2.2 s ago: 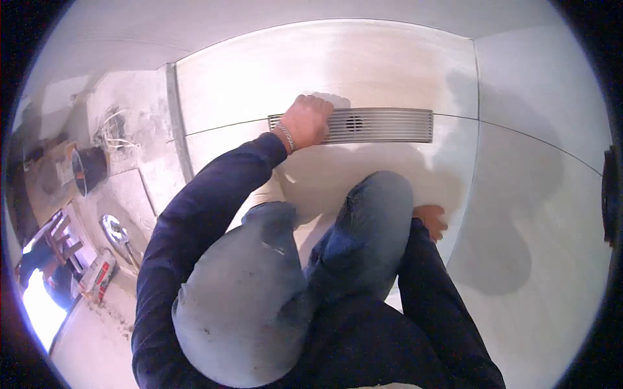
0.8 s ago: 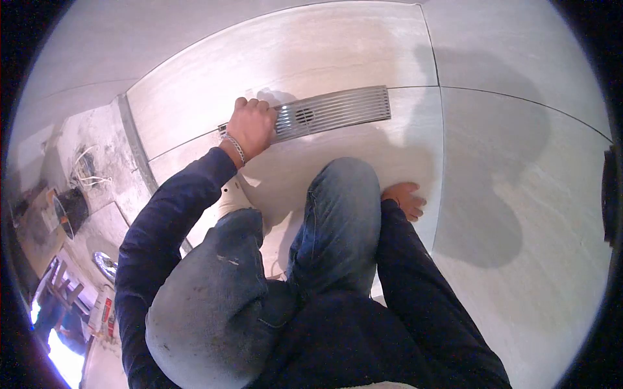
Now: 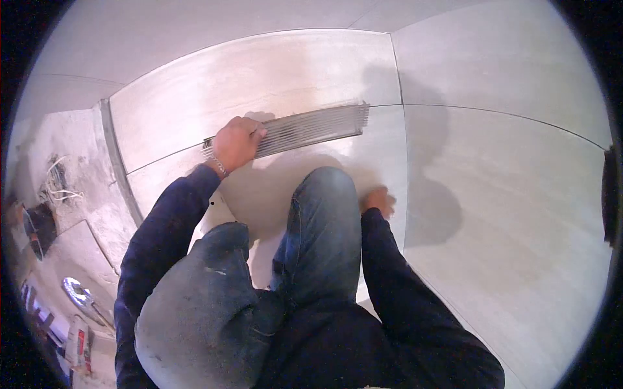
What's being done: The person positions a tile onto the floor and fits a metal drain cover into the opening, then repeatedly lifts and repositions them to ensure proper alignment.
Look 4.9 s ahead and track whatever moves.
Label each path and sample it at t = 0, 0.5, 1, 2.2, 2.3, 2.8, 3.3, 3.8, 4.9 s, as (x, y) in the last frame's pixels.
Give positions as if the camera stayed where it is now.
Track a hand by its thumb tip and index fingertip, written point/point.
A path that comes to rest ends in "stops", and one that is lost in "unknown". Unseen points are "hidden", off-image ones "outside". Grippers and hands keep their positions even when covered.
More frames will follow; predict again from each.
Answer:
slotted metal drain grate: (285, 133) (295, 167) (388, 237) hidden hidden hidden hidden hidden hidden
left hand: (263, 129)/(259, 128) (293, 161)/(301, 154) (163, 135)/(161, 127) (242, 192)/(240, 173) (247, 197)/(244, 167) unknown
right hand: (381, 185)/(389, 197) (341, 174)/(344, 150) (388, 232)/(395, 229) (329, 158)/(337, 148) (293, 140)/(301, 130) (261, 151)/(286, 139) (270, 148)/(286, 139) (268, 143)/(282, 134) (272, 146)/(284, 135)

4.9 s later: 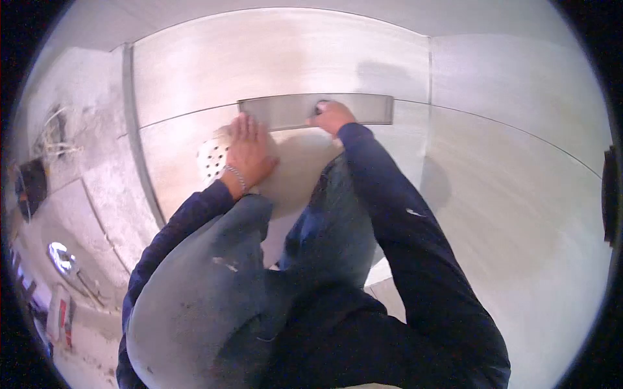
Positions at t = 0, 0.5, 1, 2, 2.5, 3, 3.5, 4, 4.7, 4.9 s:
left hand: (274, 155)/(262, 120) (274, 152)/(265, 120) (276, 153)/(265, 119) (279, 152)/(269, 116) (278, 152)/(269, 114) (278, 152)/(270, 115) (269, 143)/(268, 118) (271, 146)/(267, 121) stops
right hand: (309, 119)/(320, 111) (309, 119)/(318, 108) (310, 118)/(320, 110) (310, 119)/(321, 112) (310, 119)/(320, 112) (310, 118)/(321, 112) (313, 117)/(320, 111) (308, 118)/(320, 113) (376, 122)/(377, 114) (379, 130)/(378, 115)

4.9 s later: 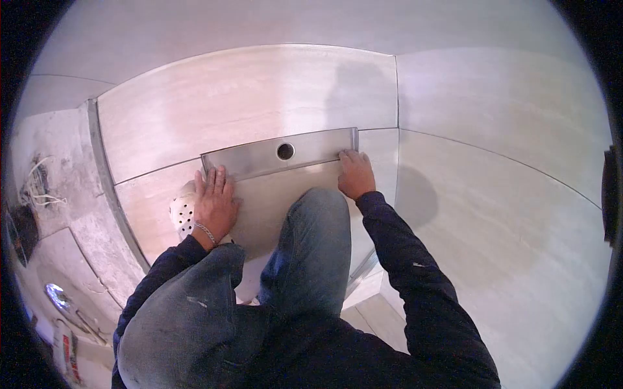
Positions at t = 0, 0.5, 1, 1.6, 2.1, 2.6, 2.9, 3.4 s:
left hand: (239, 198)/(230, 174) (238, 198)/(227, 174) (238, 197)/(224, 175) (239, 193)/(232, 173) (319, 169)/(320, 157) (331, 162)/(337, 157) (331, 161)/(339, 157) (327, 158)/(321, 153)
right hand: (344, 166)/(343, 151) (341, 166)/(342, 152) (345, 173)/(353, 157) (379, 200)/(381, 211) (381, 199)/(387, 212) stops

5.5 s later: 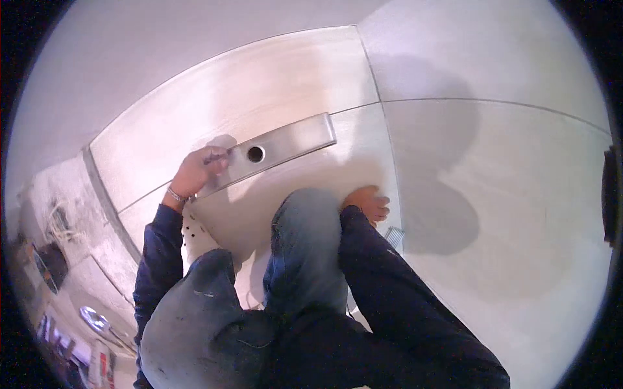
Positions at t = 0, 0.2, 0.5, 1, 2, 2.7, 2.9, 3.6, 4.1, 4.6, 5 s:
steel drain channel tray: (258, 154) (258, 154) (259, 152) (258, 151) (257, 151) (258, 152) (258, 154) (227, 175) (247, 195) (400, 253) (389, 260)
left hand: (224, 159)/(226, 153) (259, 163)/(255, 155) (273, 162)/(262, 158) (280, 168)/(258, 160) (279, 172)/(253, 164) (284, 160)/(256, 170) (284, 160)/(255, 168) (254, 199)/(223, 187) (257, 251)/(250, 238) (198, 251)/(211, 214) (211, 239)/(219, 210)
right hand: (376, 186)/(387, 200) (378, 187)/(391, 201) (375, 187)/(391, 200) (376, 185)/(391, 199) (375, 184)/(389, 197) (375, 186)/(389, 199) (374, 185)/(390, 198) (375, 162)/(400, 165) (281, 252)/(272, 204) (380, 291)/(396, 274) (370, 295)/(373, 290)

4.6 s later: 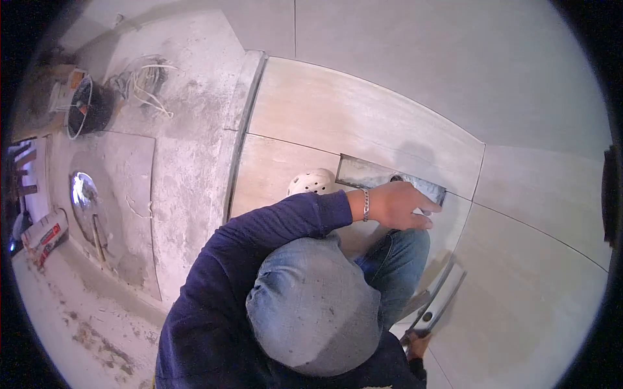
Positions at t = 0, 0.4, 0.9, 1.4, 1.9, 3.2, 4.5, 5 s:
steel drain channel tray: (431, 309) (407, 316) (414, 302) hidden hidden hidden hidden hidden
left hand: (430, 226)/(435, 210) (416, 223)/(421, 209) (396, 215)/(398, 202) (388, 209)/(392, 197) (299, 157)/(281, 137) (282, 151)/(265, 134) (258, 158)/(254, 135) (252, 155)/(244, 140)
right hand: (408, 330)/(422, 324) (381, 337)/(383, 334) (399, 298)/(399, 297) (423, 271)/(420, 269) (424, 248)/(429, 244) (422, 246)/(427, 241) (431, 171)/(424, 172) (430, 171)/(423, 170)

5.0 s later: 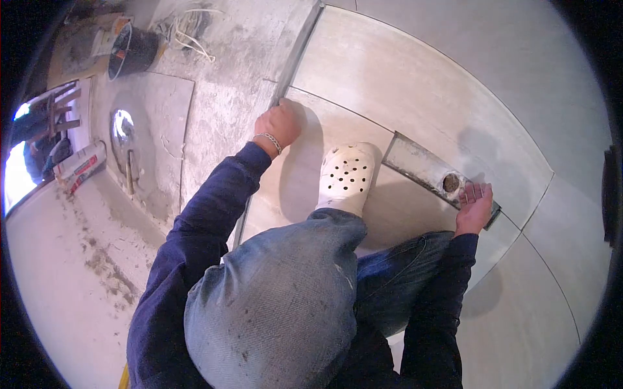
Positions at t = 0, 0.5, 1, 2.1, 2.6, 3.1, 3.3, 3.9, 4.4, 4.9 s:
left hand: (289, 112)/(284, 94) (295, 105)/(295, 96) (295, 89)/(279, 92) (294, 86)/(280, 91) (293, 101)/(291, 90) (294, 109)/(294, 89) (295, 107)/(291, 89) (300, 121)/(294, 95) (300, 106)/(291, 85) (303, 114)/(294, 90)

